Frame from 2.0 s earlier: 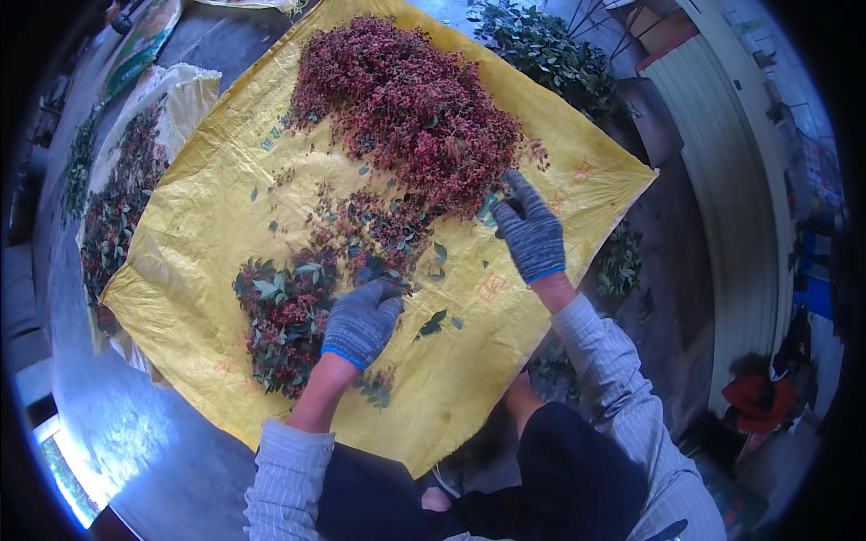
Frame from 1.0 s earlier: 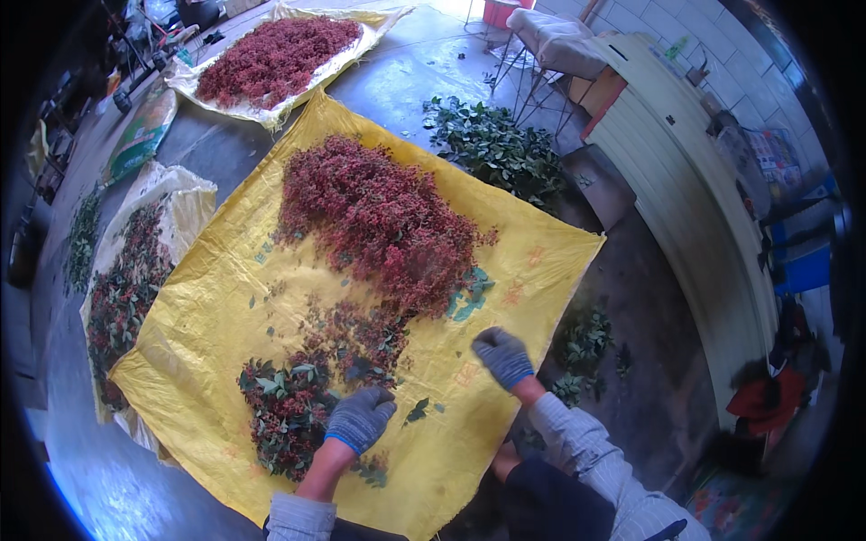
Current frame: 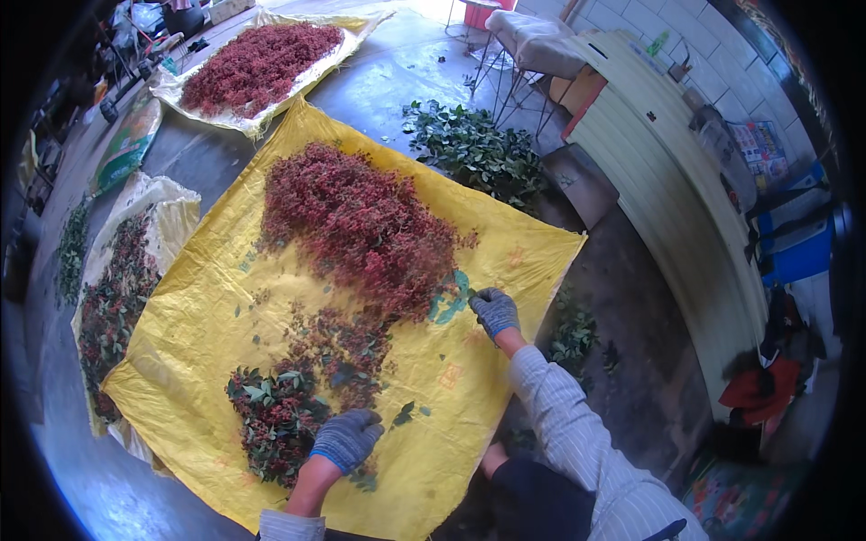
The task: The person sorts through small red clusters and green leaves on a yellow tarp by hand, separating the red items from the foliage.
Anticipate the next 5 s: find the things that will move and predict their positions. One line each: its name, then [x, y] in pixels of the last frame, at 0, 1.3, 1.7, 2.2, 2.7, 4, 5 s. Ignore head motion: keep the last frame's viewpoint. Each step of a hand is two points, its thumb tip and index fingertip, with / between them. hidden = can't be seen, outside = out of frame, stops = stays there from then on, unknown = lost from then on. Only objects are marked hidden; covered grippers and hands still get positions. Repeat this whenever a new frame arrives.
leafy pepper sprig: hidden hidden hidden hidden hidden [348, 417] [339, 436]
left hand: [381, 429]/[376, 421] [282, 380]/[283, 365] [254, 410]/[253, 405] [303, 452]/[287, 437] [372, 476]/[361, 466] [325, 419]/[329, 412] [328, 425]/[333, 428]
right hand: [473, 296]/[477, 295] [480, 475]/[492, 422] [335, 345]/[316, 345] [313, 245]/[285, 251] [408, 184]/[377, 184] [350, 376]/[350, 361] [345, 414]/[342, 400]

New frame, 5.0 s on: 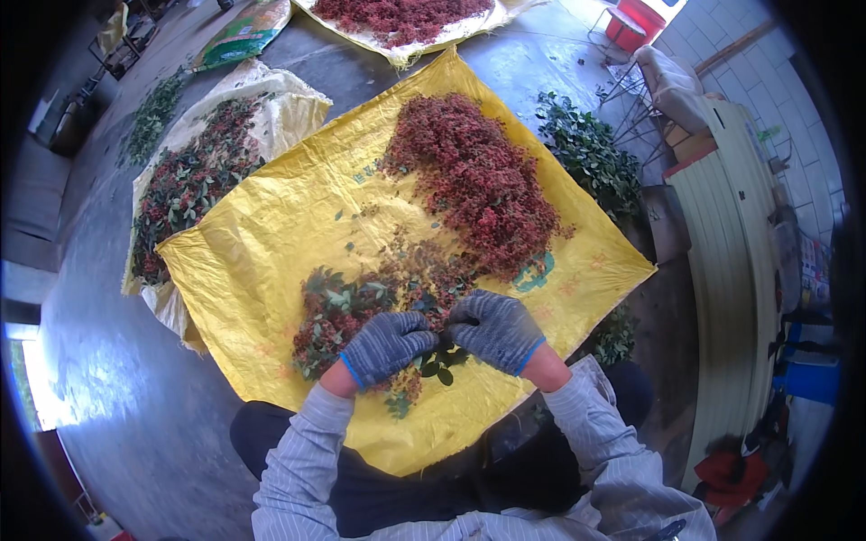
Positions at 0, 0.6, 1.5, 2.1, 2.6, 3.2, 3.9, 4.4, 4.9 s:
leafy pepper sprig: [438, 352] [440, 367] [450, 333] [456, 338] [456, 336] hidden hidden hidden hidden
left hand: [433, 340]/[431, 344] [439, 349]/[441, 353] [428, 310]/[443, 317] [456, 322]/[464, 328] [444, 321]/[451, 324] [539, 421]/[544, 408] [431, 334]/[417, 319] [380, 287]/[371, 274] [383, 288]/[390, 286]
right hand: [455, 334]/[454, 322] [456, 340]/[463, 332] [482, 309]/[486, 288] [472, 328]/[468, 305] [490, 302]/[488, 287] [533, 263]/[533, 249] [571, 274]/[578, 266] [559, 280]/[562, 270] [507, 305]/[508, 292]

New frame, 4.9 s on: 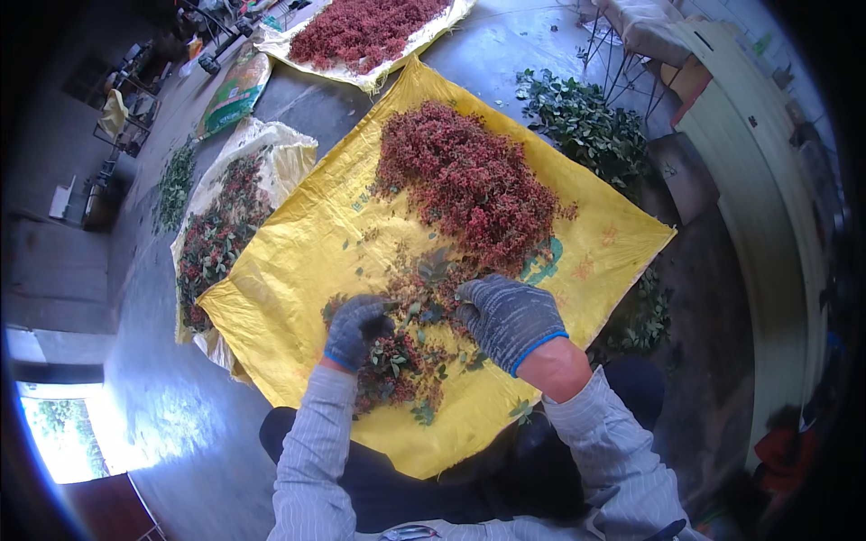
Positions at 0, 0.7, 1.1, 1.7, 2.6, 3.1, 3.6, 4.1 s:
bunch of green leaves: hidden [416, 312] [425, 306] [344, 292] [293, 312] [321, 300] [370, 326] [375, 299]
left hand: [374, 307]/[382, 304] [393, 312]/[408, 307] [412, 329]/[420, 321] [325, 289]/[344, 289] [275, 315]/[290, 302] [307, 301]/[317, 286] [375, 333]/[383, 322] [389, 316]/[397, 308]
right hand: [467, 310]/[470, 296] [423, 329]/[427, 308] [433, 328]/[443, 317] [467, 302]/[474, 288] [446, 305]/[447, 300] [449, 293]/[455, 291] [439, 278]/[438, 279] [412, 285]/[411, 274]

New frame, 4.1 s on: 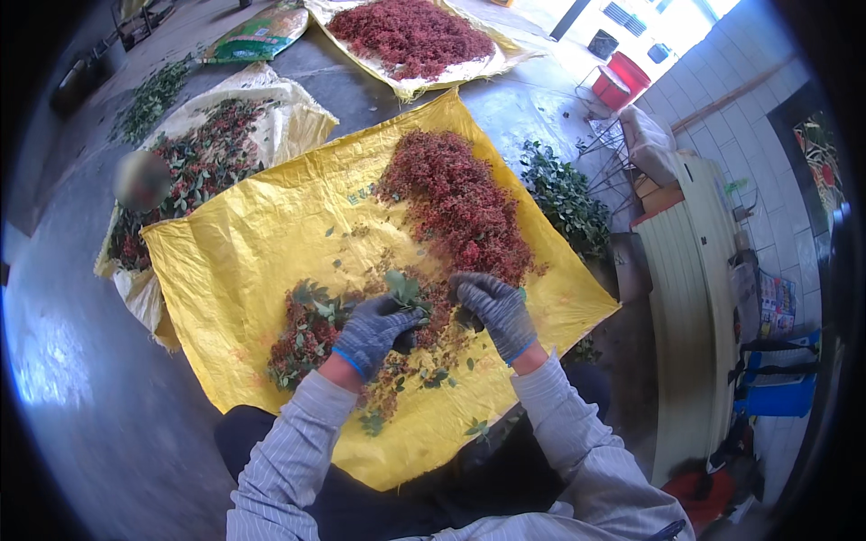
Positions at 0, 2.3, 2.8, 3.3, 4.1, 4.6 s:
bunch of green leaves: [405, 292] [327, 272] [374, 288] [396, 297] [415, 304] [419, 302]
left hand: [418, 312]/[422, 307] [334, 292]/[346, 282] [391, 306]/[397, 300] [409, 309]/[405, 296] [428, 316]/[422, 302] [432, 313]/[439, 294]
right hand: [460, 288]/[453, 279] [411, 332]/[418, 324] [451, 294]/[446, 295] [453, 290]/[447, 293] [476, 285]/[468, 289] [440, 306]/[433, 311]

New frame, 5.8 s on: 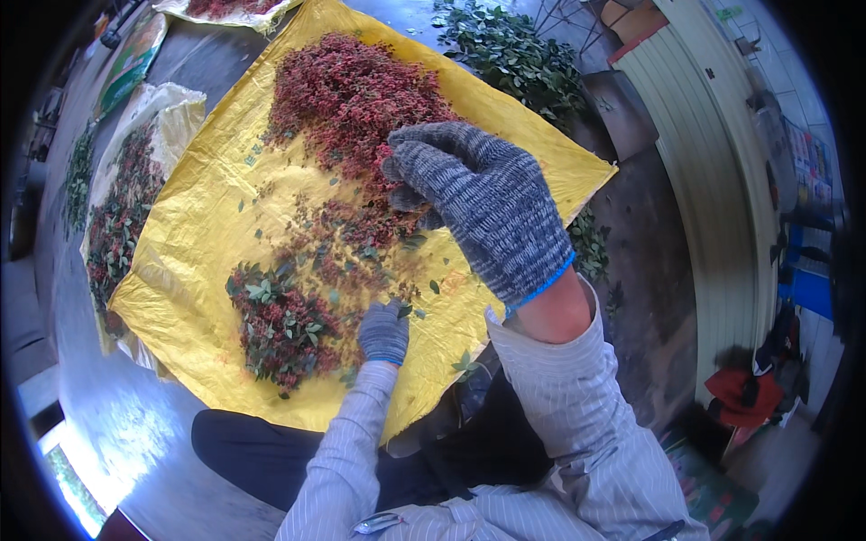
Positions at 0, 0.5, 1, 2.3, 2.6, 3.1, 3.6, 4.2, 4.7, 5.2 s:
small green leaf cluster: hidden hidden [488, 266] [488, 266] [488, 266] [471, 275] hidden hidden hidden hidden
left hand: [404, 320]/[397, 304] [371, 302]/[371, 300] [398, 311]/[400, 308] [410, 291]/[408, 287] [522, 306]/[520, 301] [473, 283]/[469, 279] [471, 358]/[469, 352] [422, 309]/[412, 299] [286, 276]/[276, 271] [309, 290]/[299, 285]

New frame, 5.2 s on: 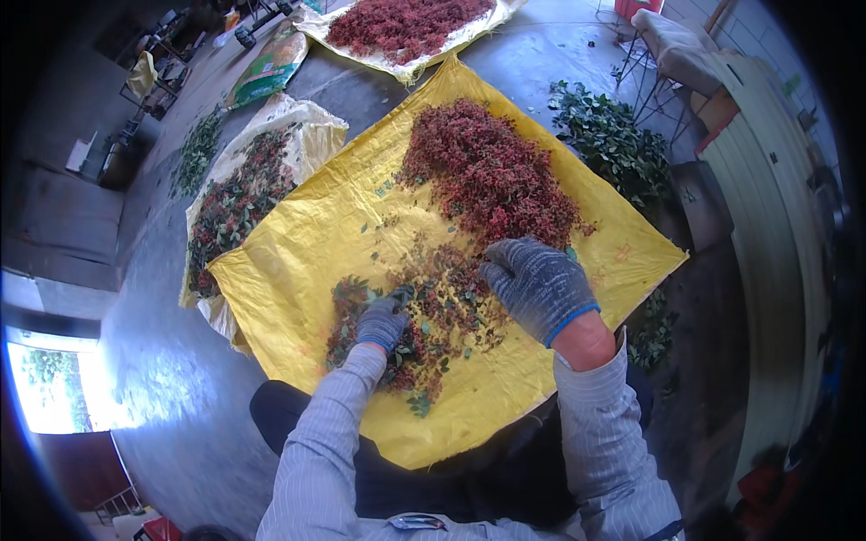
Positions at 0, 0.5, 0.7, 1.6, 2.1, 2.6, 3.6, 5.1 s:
leafy sprig with red berries: hidden hidden hidden [398, 290] [397, 338] [409, 346] [407, 335] [406, 355]
red berry cluster: hidden hidden hidden hidden hidden hidden [430, 337] [479, 329]
left hand: [409, 315]/[400, 309] [401, 315]/[398, 309] [375, 325]/[372, 317] [374, 274]/[393, 266] [389, 337]/[401, 333] [404, 340]/[413, 337] [403, 328]/[406, 318] [403, 350]/[402, 344]
right hand: [490, 269]/[497, 259] [485, 296]/[497, 290] [471, 292]/[485, 288] [450, 285]/[460, 264] [416, 327]/[414, 322] [425, 336]/[426, 336] [425, 347]/[430, 329] [485, 325]/[478, 325]

